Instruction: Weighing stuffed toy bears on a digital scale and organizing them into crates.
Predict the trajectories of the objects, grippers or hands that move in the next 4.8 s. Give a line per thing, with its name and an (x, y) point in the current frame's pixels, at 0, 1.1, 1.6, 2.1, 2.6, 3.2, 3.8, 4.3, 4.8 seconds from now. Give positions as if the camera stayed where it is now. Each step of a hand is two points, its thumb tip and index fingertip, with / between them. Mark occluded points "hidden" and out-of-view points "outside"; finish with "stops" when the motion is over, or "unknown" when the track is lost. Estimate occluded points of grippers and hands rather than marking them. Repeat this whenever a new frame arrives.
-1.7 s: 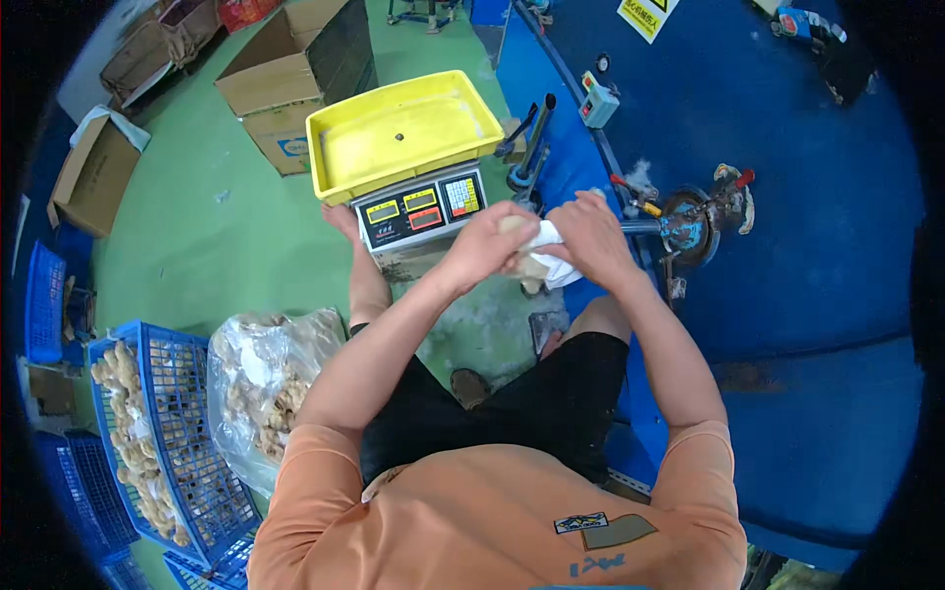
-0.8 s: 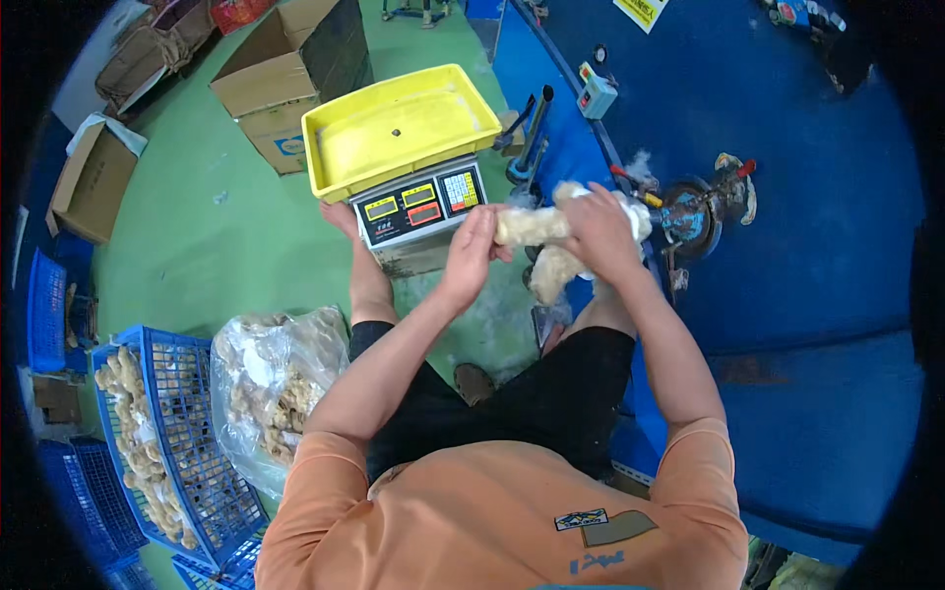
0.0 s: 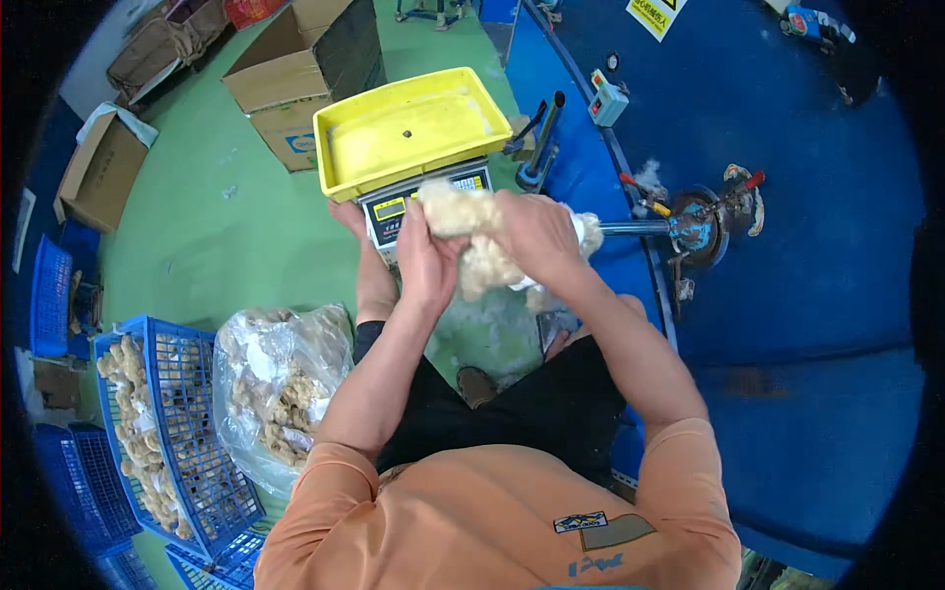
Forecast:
beige teddy bear in white shirt: (502, 242) (537, 229) (526, 233) (527, 233) (504, 220) (540, 250) (517, 238) (526, 247) (502, 242)
left hand: (427, 200)/(451, 197) (478, 227)/(475, 206) (514, 269)/(482, 212) (517, 266)/(504, 211) (478, 244)/(457, 181) (522, 237)/(520, 225) (496, 241)/(483, 208) (500, 220)/(510, 211) (490, 237)/(508, 225)
right hand: (503, 222)/(522, 214) (540, 181)/(558, 197) (535, 198)/(539, 199) (583, 253)/(586, 240) (548, 223)/(563, 221) (582, 204)/(605, 213) (549, 210)/(570, 209) (549, 241)/(555, 227) (545, 225)/(545, 215)

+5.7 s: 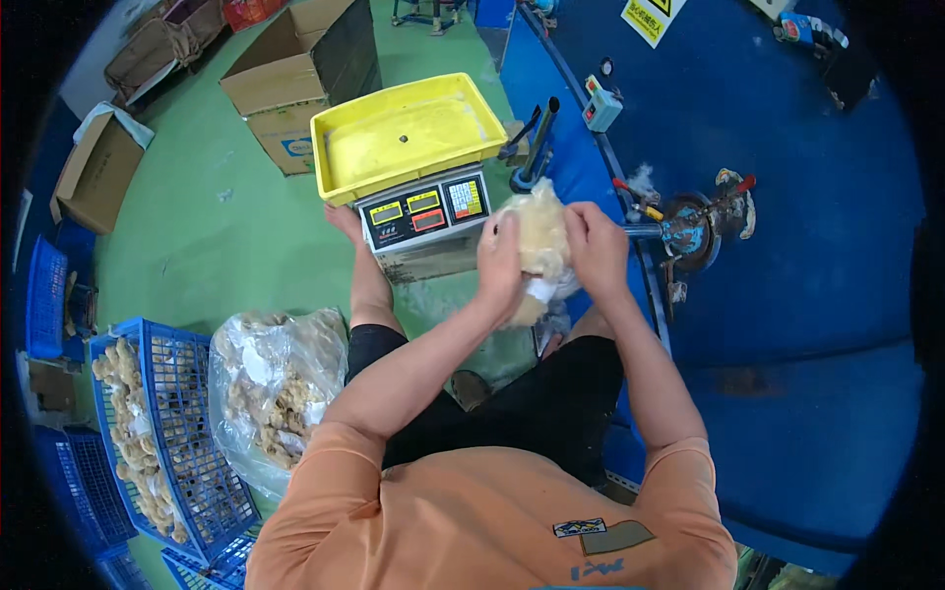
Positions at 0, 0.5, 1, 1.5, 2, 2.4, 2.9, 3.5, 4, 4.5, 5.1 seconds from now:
beige teddy bear in white shirt: (537, 254) (510, 248) (518, 247) (494, 245) (498, 253) (380, 140) stops
left hand: (500, 218)/(503, 209) (495, 231)/(502, 217) (524, 237)/(541, 242) (527, 262)/(516, 217) (533, 265)/(525, 214) (410, 157)/(420, 102) (449, 227)/(448, 190) outside outside (314, 482)/(373, 488) (397, 135)/(397, 125)
right hand: (555, 218)/(555, 217) (554, 212)/(560, 218) (566, 208)/(575, 219) (540, 214)/(541, 207) (552, 210)/(540, 190) (546, 191)/(555, 195) (544, 190)/(557, 201) (542, 183)/(557, 197) (545, 185)/(559, 197) (546, 192)/(560, 205) (558, 196)/(567, 205)

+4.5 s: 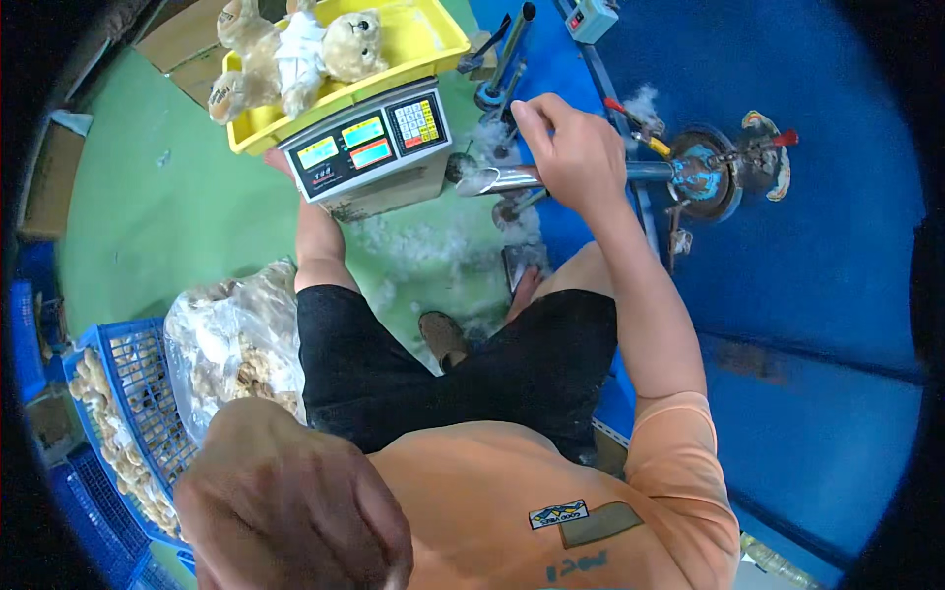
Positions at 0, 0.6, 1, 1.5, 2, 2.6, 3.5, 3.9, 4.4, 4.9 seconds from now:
beige teddy bear in white shirt: (298, 56) (301, 59) (251, 106) (77, 382) hidden hidden hidden hidden hidden hidden
beige teddy bear in white shirt: hidden hidden hidden hidden hidden hidden (224, 326) (378, 277) (424, 239) (409, 238)
left hand: outside (324, 56)/(324, 45) (306, 119)/(259, 65) (95, 379)/(80, 378) (272, 358)/(269, 361) (294, 345)/(292, 347) (165, 329)/(169, 313) (321, 220)/(339, 205) (371, 256)/(398, 242) (386, 218)/(397, 200)
right hand: (520, 112)/(539, 129) (537, 118)/(547, 128) (524, 107)/(537, 113) (549, 80)/(548, 97) (579, 87)/(576, 101) (591, 84)/(587, 101) (394, 237)/(382, 220) (404, 254)/(393, 220) (471, 243)/(463, 224) (419, 250)/(415, 227)

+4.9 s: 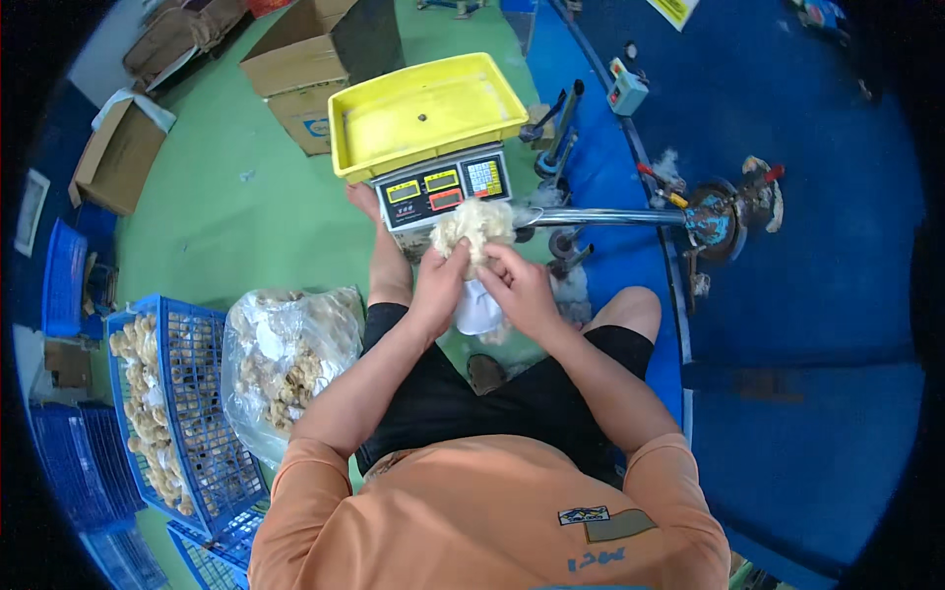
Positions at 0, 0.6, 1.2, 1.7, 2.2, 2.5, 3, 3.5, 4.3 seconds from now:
beige teddy bear in white shirt: (475, 265) (498, 211) (563, 230) (544, 234) (588, 222) (571, 231) (609, 233) (582, 231) (590, 210)
left hand: (459, 246)/(469, 235) (552, 196)/(542, 188) (525, 237)/(531, 207) (510, 207)/(519, 202) (513, 207)/(528, 203) (508, 213)/(522, 201) (507, 205)/(525, 200) (518, 190)/(522, 192) (532, 199)/(544, 202)
right hand: (482, 276)/(481, 257) (546, 233)/(545, 226) (583, 221)/(590, 189) (533, 234)/(553, 211) (605, 181)/(625, 191) (548, 231)/(543, 197) (617, 236)/(618, 207) (584, 234)/(582, 206) (606, 200)/(622, 204)

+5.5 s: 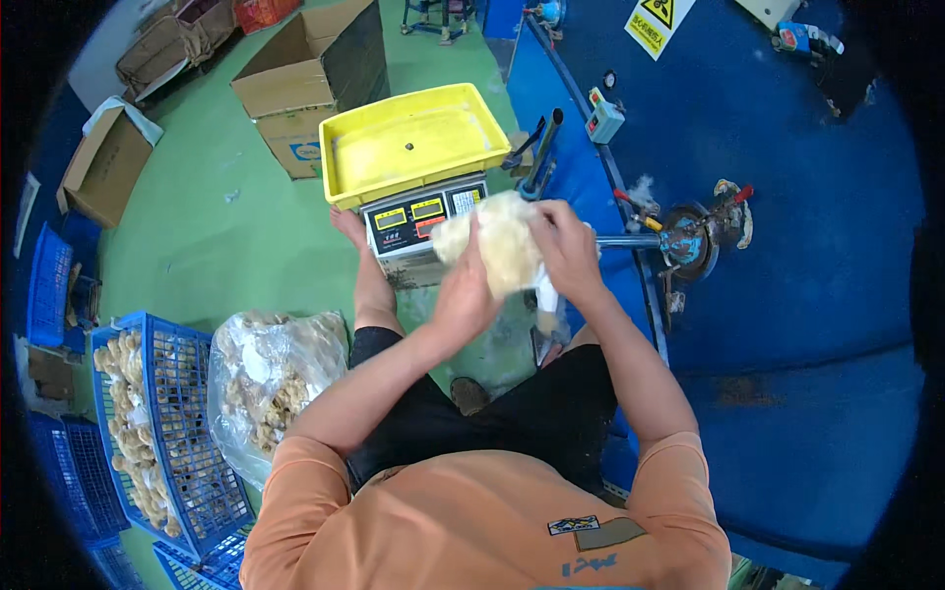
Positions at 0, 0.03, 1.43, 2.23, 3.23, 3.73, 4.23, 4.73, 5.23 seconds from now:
beige teddy bear in white shirt: (517, 248) (517, 252) (537, 257) (512, 268) (516, 268) (513, 259) (523, 261) (491, 249) (496, 253)
left hand: (506, 280)/(468, 215) (506, 282)/(468, 218) (518, 246)/(519, 241) (504, 232)/(507, 216) (490, 244)/(501, 231) (499, 240)/(504, 219) (515, 246)/(509, 216) (484, 233)/(491, 216) (469, 263)/(472, 263)
right hand: (539, 224)/(546, 214) (552, 230)/(558, 217) (574, 228)/(600, 233) (546, 241)/(548, 230) (536, 236)/(537, 221) (559, 229)/(559, 222) (572, 226)/(574, 220) (535, 242)/(542, 216) (536, 246)/(542, 204)

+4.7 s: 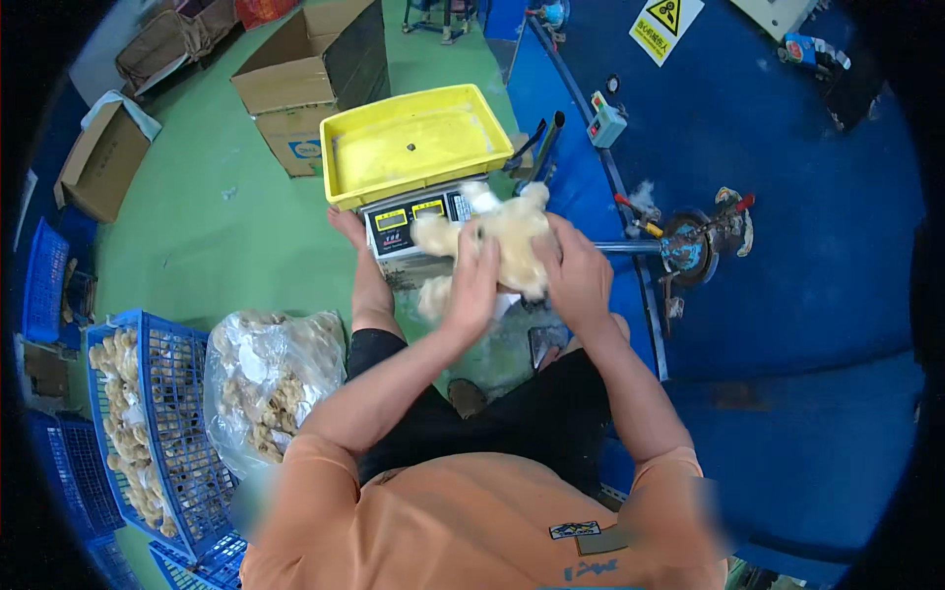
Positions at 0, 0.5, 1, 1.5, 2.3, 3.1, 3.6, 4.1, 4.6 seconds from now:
beige teddy bear in white shirt: (493, 254) (497, 257) (445, 243) (400, 138) (402, 124) (372, 164) (172, 350) (148, 495) (148, 495)
left hand: (487, 238)/(493, 220) (471, 267)/(473, 267) (412, 246)/(402, 223) (361, 159)/(355, 151) (395, 127)/(386, 79) (383, 195)/(361, 167) (158, 383)/(161, 370) (300, 395)/(301, 398) (309, 397)/(302, 402)
right hand: (537, 247)/(545, 221) (538, 251)/(546, 209) (547, 238)/(547, 198) (565, 201)/(575, 209) (567, 201)/(578, 213) (566, 196)/(576, 209) (590, 190)/(597, 186) (605, 184)/(607, 193) (614, 183)/(614, 195)

